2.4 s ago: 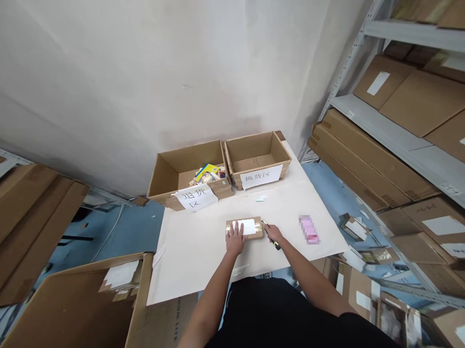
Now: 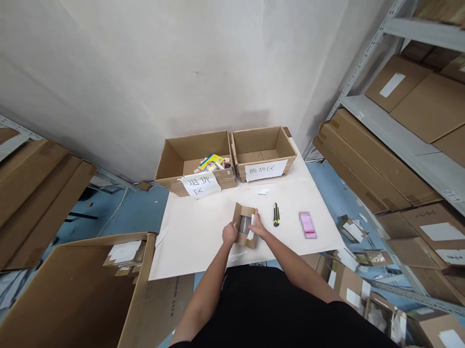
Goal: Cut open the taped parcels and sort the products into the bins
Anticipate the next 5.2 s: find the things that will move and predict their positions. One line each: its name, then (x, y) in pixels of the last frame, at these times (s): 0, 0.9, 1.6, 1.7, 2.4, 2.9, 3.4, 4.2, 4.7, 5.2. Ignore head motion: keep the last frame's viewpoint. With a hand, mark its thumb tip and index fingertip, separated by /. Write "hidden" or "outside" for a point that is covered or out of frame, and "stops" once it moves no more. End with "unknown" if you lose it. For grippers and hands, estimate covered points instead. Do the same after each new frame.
small cardboard parcel with narrow white label: (245, 225) (250, 225) (251, 225) (250, 223) (252, 219) (229, 210) (194, 222) stops
clear plastic wrap: (244, 226) (244, 226) (249, 222) (248, 218) (248, 213) (238, 199) (248, 216) (258, 204) (252, 210) (257, 217)
left hand: (234, 224)/(235, 227) (247, 236)/(245, 240) (257, 247)/(256, 244) (257, 246)/(255, 244) (254, 243)/(252, 241) (232, 232)/(233, 233) (195, 240)/(200, 234) (251, 226)/(254, 218) (228, 227)/(227, 223) (246, 219)/(246, 218)
right hand: (250, 226)/(258, 208) (255, 223)/(251, 208) (252, 222)/(248, 212) (251, 231)/(246, 219) (245, 230)/(244, 214) (248, 210)/(243, 196) (252, 235)/(244, 220) (271, 216)/(277, 206) (255, 229)/(249, 216) (259, 233)/(254, 220)

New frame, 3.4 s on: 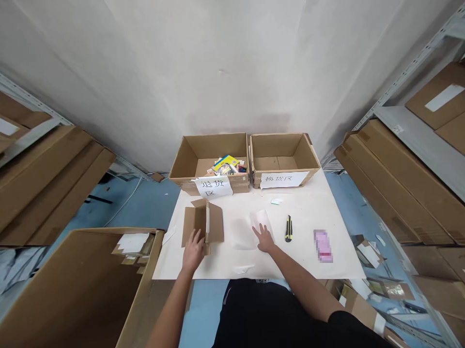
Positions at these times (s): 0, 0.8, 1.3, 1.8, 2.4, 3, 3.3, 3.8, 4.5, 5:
clear plastic wrap: (259, 226) (271, 215) (264, 221) (268, 228) stops
pink carded product: hidden (259, 220) (259, 223) (261, 224) (254, 213) (259, 200) (259, 187) (257, 191) (236, 165) (237, 174)
left hand: (202, 246)/(208, 239) (260, 237)/(264, 228) (236, 234)/(235, 230) (256, 228)/(255, 227) (247, 218)/(246, 214) (256, 213)/(252, 204) (274, 217)/(271, 201) (257, 211)/(251, 197) (219, 166)/(218, 159) (234, 193)/(236, 186)
right hand: (260, 246)/(253, 228) (283, 230)/(290, 220) (264, 240)/(259, 225) (268, 244)/(263, 229) (261, 215)/(261, 210) (278, 217)/(275, 204) (274, 225)/(269, 206) (271, 215)/(267, 199) (233, 165)/(236, 157) (260, 199)/(261, 194)

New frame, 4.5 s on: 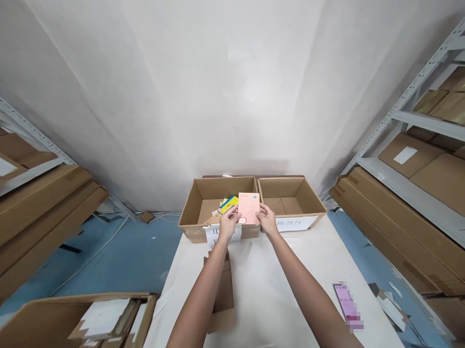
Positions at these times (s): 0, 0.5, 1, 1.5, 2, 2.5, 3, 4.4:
small cardboard parcel with narrow white label: (222, 290) (222, 290) (222, 290) (222, 290) (222, 285) (229, 279) (286, 283) hidden
clear plastic wrap: (258, 273) (258, 273) (278, 270) (285, 273) (215, 280) (221, 294) (287, 306) hidden
left hand: (242, 212)/(238, 205) (249, 239)/(251, 231) (270, 297)/(267, 279) (274, 294)/(276, 283) (228, 328)/(228, 307) (224, 313)/(220, 305) (278, 324)/(276, 325) outside
right hand: (255, 211)/(256, 202) (276, 245)/(275, 239) (284, 303)/(282, 287) (289, 279)/(286, 277) (216, 290)/(216, 291) (221, 306)/(220, 293) (285, 334)/(287, 314) outside

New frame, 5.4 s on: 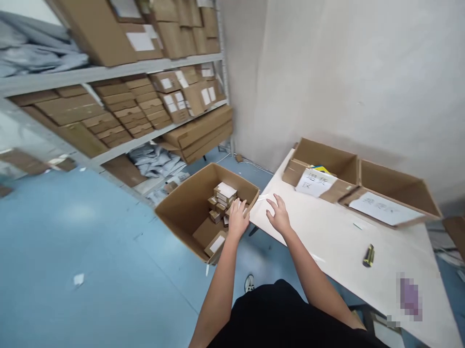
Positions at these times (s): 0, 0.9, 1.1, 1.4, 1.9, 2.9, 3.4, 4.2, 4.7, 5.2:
small cardboard parcel with wide white label: (225, 191) (225, 191) (225, 191) (225, 188) (220, 191) (253, 181) (292, 221) (314, 215) (314, 214) (316, 217)
left hand: (248, 213)/(247, 201) (224, 196)/(221, 190) (230, 196)/(227, 190) (231, 197)/(227, 190) (220, 199)/(216, 193) (250, 194)/(247, 184) (287, 236)/(286, 222) (308, 218)/(311, 210) (309, 218)/(314, 203) (316, 222)/(315, 204)
right hand: (269, 211)/(267, 201) (228, 179)/(225, 174) (230, 184)/(226, 179) (231, 191)/(228, 186) (225, 198)/(223, 190) (263, 194)/(262, 183) (296, 243)/(299, 229) (316, 232)/(312, 223) (353, 239)/(359, 229) (369, 249)/(373, 248)

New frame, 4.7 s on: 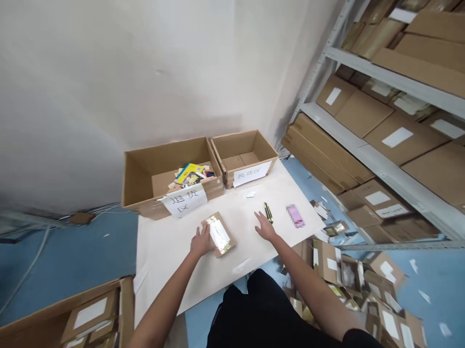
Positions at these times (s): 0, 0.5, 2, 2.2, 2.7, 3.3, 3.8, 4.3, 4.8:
black and yellow utility knife: (268, 213) (268, 213) (253, 246) (256, 229) (247, 220) (253, 237) (255, 238) (257, 236) (237, 215)
small cardboard parcel with wide white label: (219, 234) (225, 233) (231, 235) (230, 235) (225, 240) stops
left hand: (216, 248)/(211, 224) (225, 243)/(212, 225) (233, 248)/(221, 227) (234, 248)/(222, 230) (227, 249)/(224, 235) (227, 249)/(224, 237) (227, 249)/(224, 236) (221, 244)/(218, 233) (212, 259)/(217, 253)
right hand: (257, 227)/(255, 213) (270, 213)/(272, 208) (255, 251)/(249, 242) (249, 238)/(256, 225) (245, 223)/(246, 222) (246, 233)/(249, 238) (248, 238)/(252, 241) (251, 238)/(255, 241) (231, 221)/(238, 217)

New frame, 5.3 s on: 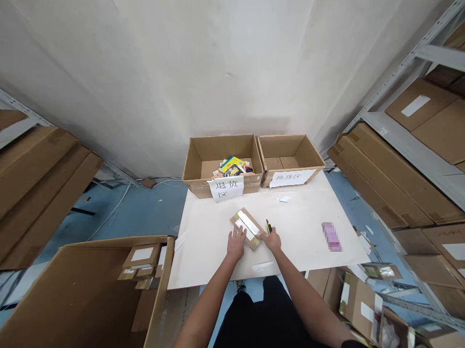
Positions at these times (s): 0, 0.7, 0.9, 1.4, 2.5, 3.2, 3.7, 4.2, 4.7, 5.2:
black and yellow utility knife: (269, 228) (267, 227) (268, 229) (271, 232) (271, 217) (252, 236) (257, 238) (246, 215) (244, 222) (261, 239)
left hand: (241, 244)/(247, 230) (247, 232)/(245, 220) (247, 232)/(245, 220) (247, 232)/(245, 220) (250, 237)/(248, 227) (236, 237)/(227, 228) (241, 231)/(233, 220) (243, 233)/(237, 214) stops
right hand: (258, 235)/(268, 232) (263, 223)/(265, 229) (263, 223)/(266, 229) (265, 227)/(269, 233) (262, 217)/(266, 220) (253, 224)/(251, 232) (255, 227)/(253, 229) (246, 217)/(245, 212) (243, 223)/(243, 216) (265, 247)/(261, 241)

